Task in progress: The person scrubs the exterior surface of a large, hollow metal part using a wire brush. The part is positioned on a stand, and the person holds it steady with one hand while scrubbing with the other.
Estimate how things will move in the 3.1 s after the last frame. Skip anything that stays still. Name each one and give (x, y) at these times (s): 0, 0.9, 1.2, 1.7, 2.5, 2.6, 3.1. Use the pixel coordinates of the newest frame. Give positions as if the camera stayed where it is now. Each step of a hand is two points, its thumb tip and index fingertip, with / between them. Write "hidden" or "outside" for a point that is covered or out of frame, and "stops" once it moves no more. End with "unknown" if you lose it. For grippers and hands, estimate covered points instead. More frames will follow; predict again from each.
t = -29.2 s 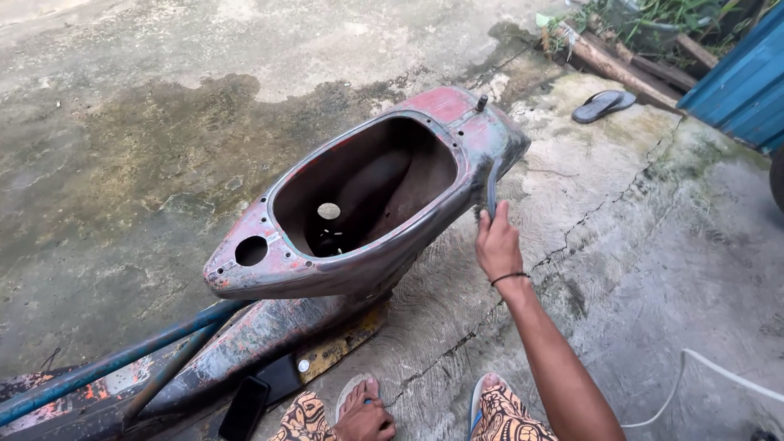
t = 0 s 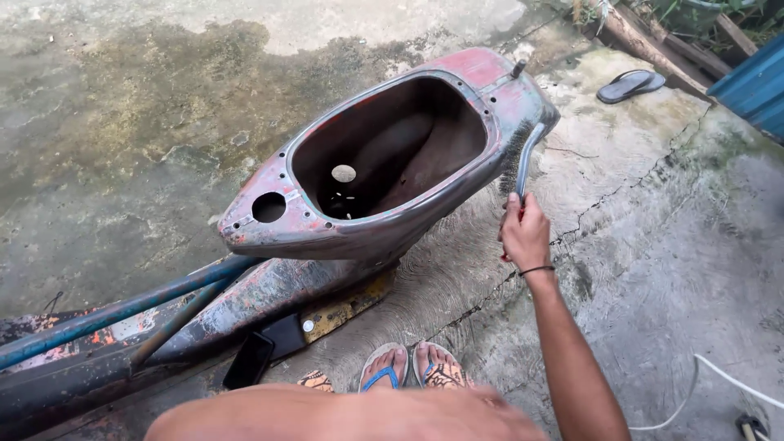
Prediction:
wire brush: (523, 167) (529, 167) (497, 152) (462, 201) (410, 221) (463, 194) (453, 192)
right hand: (512, 194)/(508, 207) (561, 162)/(583, 185) (520, 173)/(523, 175) (459, 221)/(459, 220) (410, 243)/(417, 244) (452, 215)/(451, 217) (440, 224)/(450, 219)

